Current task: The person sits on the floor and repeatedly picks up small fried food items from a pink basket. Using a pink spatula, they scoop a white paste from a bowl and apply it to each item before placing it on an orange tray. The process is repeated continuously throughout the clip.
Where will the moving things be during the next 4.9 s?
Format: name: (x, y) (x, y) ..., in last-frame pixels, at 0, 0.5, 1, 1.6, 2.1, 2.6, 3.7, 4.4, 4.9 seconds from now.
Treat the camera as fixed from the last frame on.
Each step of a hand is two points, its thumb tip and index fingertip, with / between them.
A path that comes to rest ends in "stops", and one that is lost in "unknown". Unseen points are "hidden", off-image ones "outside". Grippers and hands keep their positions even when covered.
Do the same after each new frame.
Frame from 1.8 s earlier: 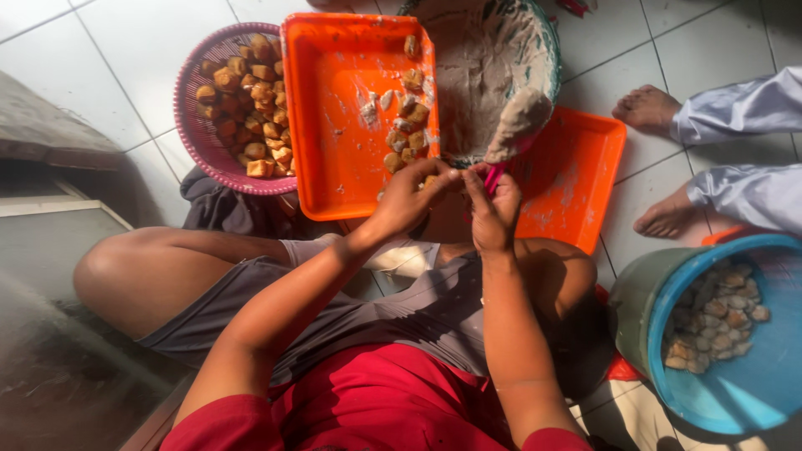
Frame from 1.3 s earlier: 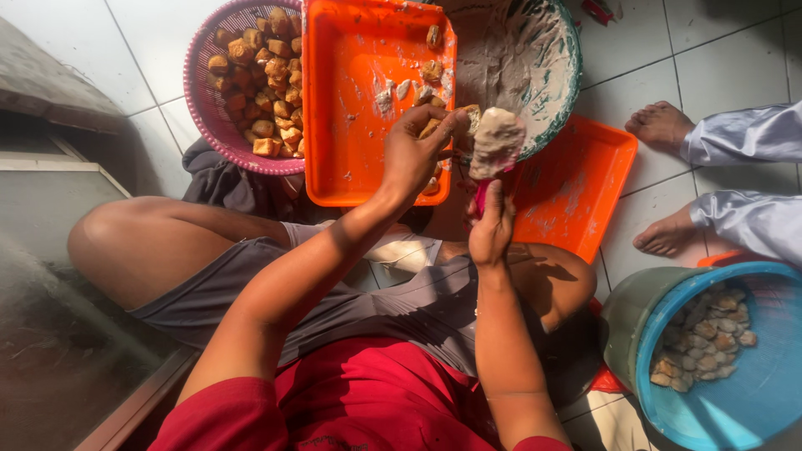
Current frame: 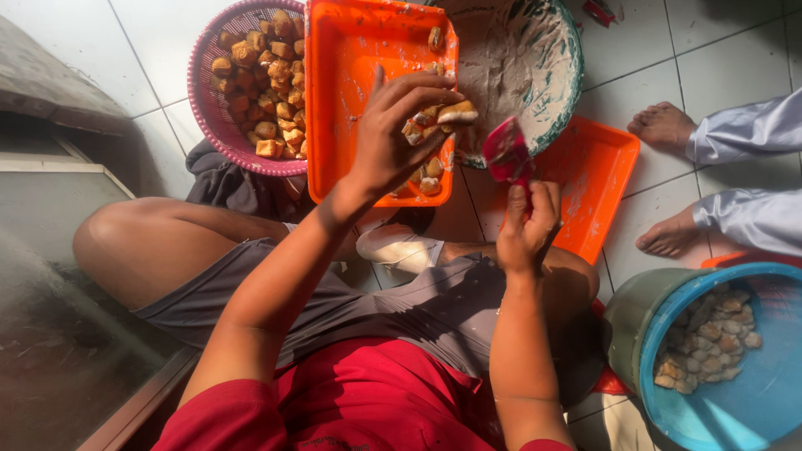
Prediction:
pink spatula: (513, 167) (485, 161) (523, 172) (536, 149) (490, 170) (513, 154) (485, 149) (471, 163) (480, 163)
small golden fried piece: (457, 114) (466, 138) (408, 105) (420, 66) stops
small golden fried piece: hidden hidden hidden hidden hidden hidden (463, 174) (448, 154) (442, 147)
left hand: (447, 129)/(451, 99) (455, 148)/(461, 122) (416, 110)/(409, 100) (384, 89)/(375, 72) (295, 178)/(286, 162) (283, 162)/(278, 156) (442, 181)/(450, 177) (446, 150)/(454, 137) (450, 171)/(448, 135)
right hand: (511, 183)/(514, 183) (489, 193)/(472, 190) (531, 190)/(500, 197) (536, 170)/(518, 169) (504, 166)/(506, 172) (522, 169)/(515, 170) (470, 180)/(466, 186) (479, 189)/(464, 183) (485, 185)/(483, 181)

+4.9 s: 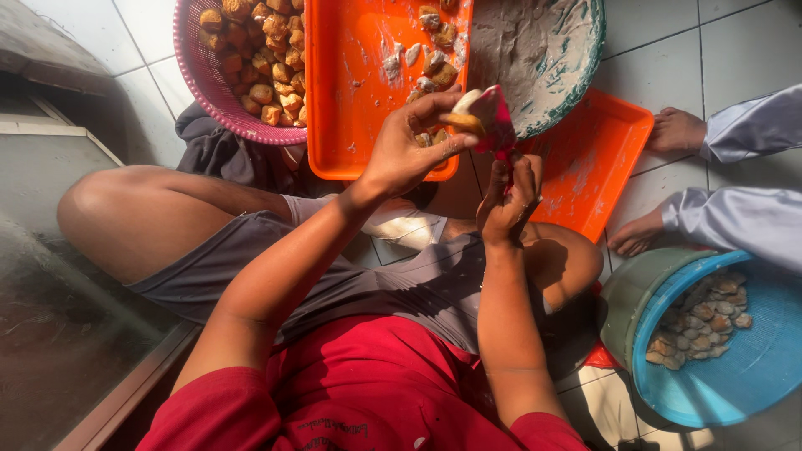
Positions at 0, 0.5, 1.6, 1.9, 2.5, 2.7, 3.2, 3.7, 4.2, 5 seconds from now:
pink spatula: (499, 135) (494, 144) (523, 145) (525, 149) (481, 113) (476, 132) (523, 117) (495, 109) (541, 102) (526, 117)
small golden fried piece: (465, 118) (444, 58) (411, 77) (423, 49) (435, 42) stops
small golden fried piece: hidden hidden hidden hidden hidden hidden hidden (356, 69) (472, 118) (475, 88)
left hand: (468, 143)/(467, 103) (437, 95)/(445, 67) (413, 86)/(406, 72) (419, 63)/(406, 48) (297, 119)/(280, 90) (293, 135)/(278, 106) (277, 108)/(269, 99) (361, 57)/(370, 67) (478, 125)/(476, 110) (465, 91)/(473, 97)
right hand: (502, 160)/(499, 154) (502, 168)/(502, 163) (526, 173)/(495, 177) (533, 178)/(501, 182) (499, 134)/(497, 126) (493, 131)/(486, 132) (525, 142)/(524, 138) (461, 139)/(464, 132) (485, 130)/(490, 125) (525, 140)/(487, 140)

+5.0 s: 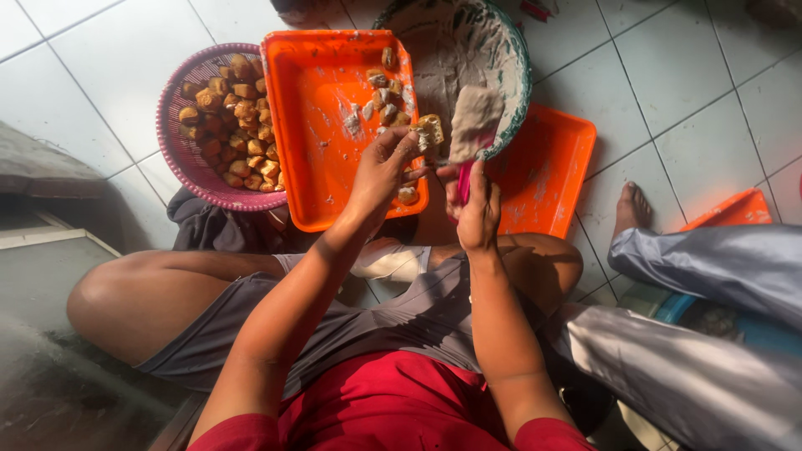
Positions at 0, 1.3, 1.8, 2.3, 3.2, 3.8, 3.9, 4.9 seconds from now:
pink spatula: (469, 147) (446, 156) (439, 163) (478, 154) (442, 145) (436, 153) (436, 153) (443, 154)
small golden fried piece: (429, 130) (388, 114) (391, 129) (365, 108) (359, 94) stops
left hand: (414, 136)/(423, 139) (398, 134)/(391, 104) (391, 143)/(387, 118) (371, 121)/(357, 108) (244, 165)/(225, 153) (265, 179)/(251, 159) (270, 182)/(255, 163) (274, 182)/(260, 174)
right hand: (476, 166)/(445, 173) (456, 175)/(459, 172) (452, 185)/(446, 182) (473, 184)/(461, 179) (468, 163)/(470, 161) (510, 211)/(519, 195) (504, 204)/(511, 189) (452, 157)/(452, 158)

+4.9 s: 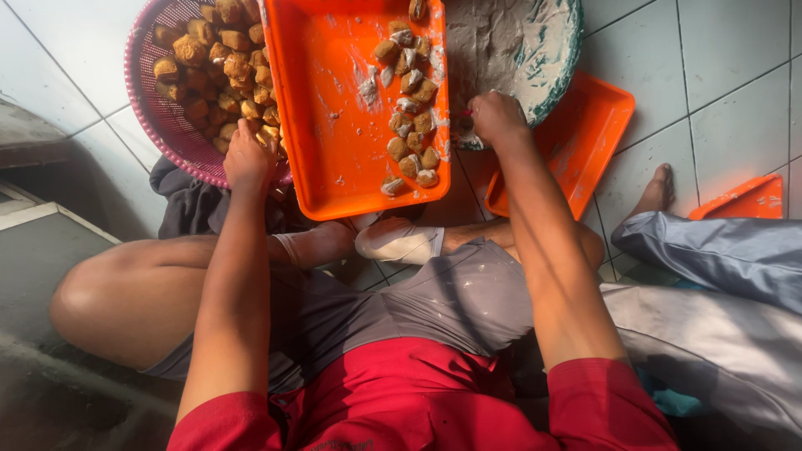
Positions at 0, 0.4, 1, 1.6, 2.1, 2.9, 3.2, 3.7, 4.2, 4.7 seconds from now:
pink spatula: (467, 113) (498, 102) (521, 115) (531, 126) (497, 145) (521, 167) (535, 155) (561, 154) (501, 104) (469, 126)
small golden fried piece: hidden (235, 119) (474, 165) (469, 162) (481, 139) (469, 131) (403, 100) (394, 52) hidden hidden
left hand: (273, 140)/(255, 130) (238, 119)/(224, 116) (450, 183)/(461, 169) (466, 160)/(465, 156) (478, 154)/(474, 118) (481, 156)/(479, 121) (417, 127)/(412, 93) (403, 63)/(385, 41) (235, 104)/(219, 91) (266, 144)/(254, 143)
right hand: (475, 115)/(474, 116) (527, 123)/(515, 115) (484, 169)/(485, 160) (495, 171)/(487, 164) (498, 185)/(473, 181) (528, 188)/(535, 176) (541, 185)/(539, 174) (555, 186)/(529, 184) (516, 125)/(513, 116) (480, 117)/(473, 117)

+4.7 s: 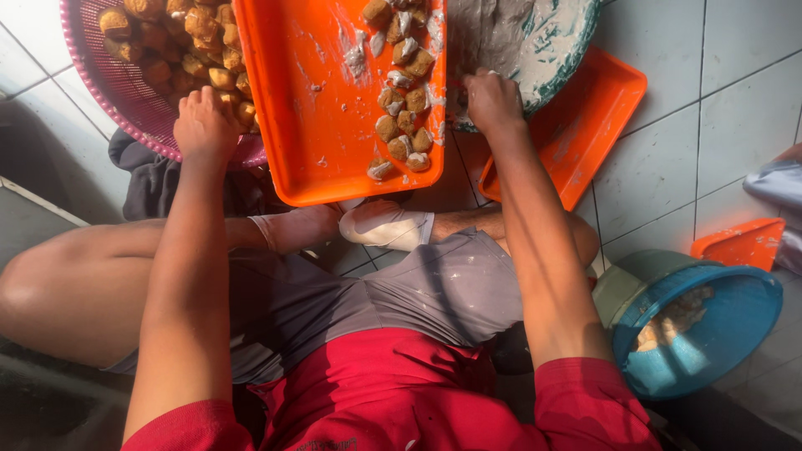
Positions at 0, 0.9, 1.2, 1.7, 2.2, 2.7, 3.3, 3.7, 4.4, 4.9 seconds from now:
pink spatula: (462, 96) (523, 96) (541, 93) (488, 92) (497, 115) (498, 111) (483, 138) (490, 151) (488, 160) (438, 181)
small golden fried piece: hidden hidden hidden hidden (460, 171) (453, 171) (472, 189) (454, 167) (469, 196) (465, 177)
left hand: (229, 102)/(214, 99) (239, 110)/(229, 100) (163, 52)/(108, 40) (221, 39)/(193, 35) (448, 172)/(431, 135) (439, 148)/(438, 148) (444, 194)/(460, 129) (459, 157)/(451, 116) (433, 154)/(446, 128) (448, 152)/(441, 115)
right hand: (476, 86)/(467, 84) (521, 130)/(516, 123) (533, 128)/(528, 125) (465, 130)/(468, 130) (451, 158)/(459, 141) (465, 160)/(464, 150) (488, 173)/(479, 164) (493, 182)/(496, 166) (496, 195)/(487, 187) (444, 206)/(421, 200)

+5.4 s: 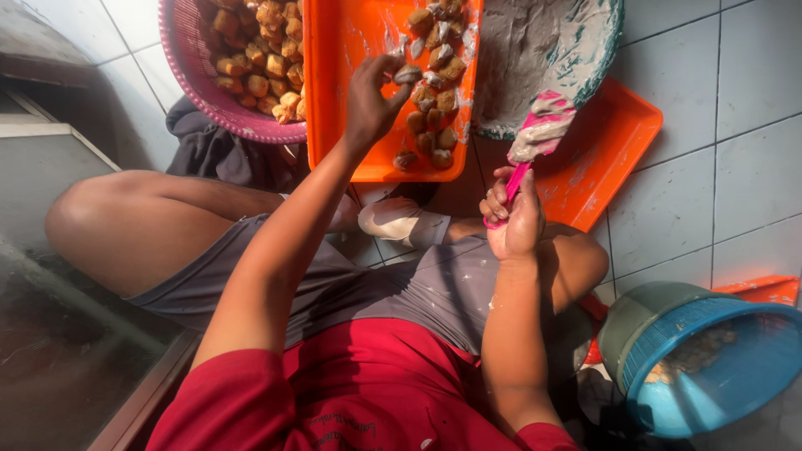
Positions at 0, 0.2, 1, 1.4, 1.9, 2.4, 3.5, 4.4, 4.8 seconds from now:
pink spatula: (531, 147) (536, 145) (483, 126) (505, 129) (533, 114) (543, 112) (509, 119) (466, 135) (483, 136)
small golden fried piece: (407, 75) (410, 59) (407, 45) stops
small golden fried piece: hidden hidden hidden hidden hidden hidden (461, 164) (450, 136) (451, 135)
left hand: (411, 80)/(402, 65) (412, 64)/(401, 38) (287, 118)/(268, 100) (279, 109)/(272, 95) (285, 110)/(276, 100) (233, 73)/(226, 56) (449, 166)/(470, 139) (438, 128)/(428, 92) (429, 164)/(410, 80)
right hand: (533, 172)/(501, 174) (541, 169)/(511, 166) (498, 126)/(495, 128) (522, 141)/(514, 138) (534, 136)/(525, 140) (538, 140)/(531, 141) (470, 163)/(468, 159) (473, 166)/(457, 155) (479, 165)/(479, 152)

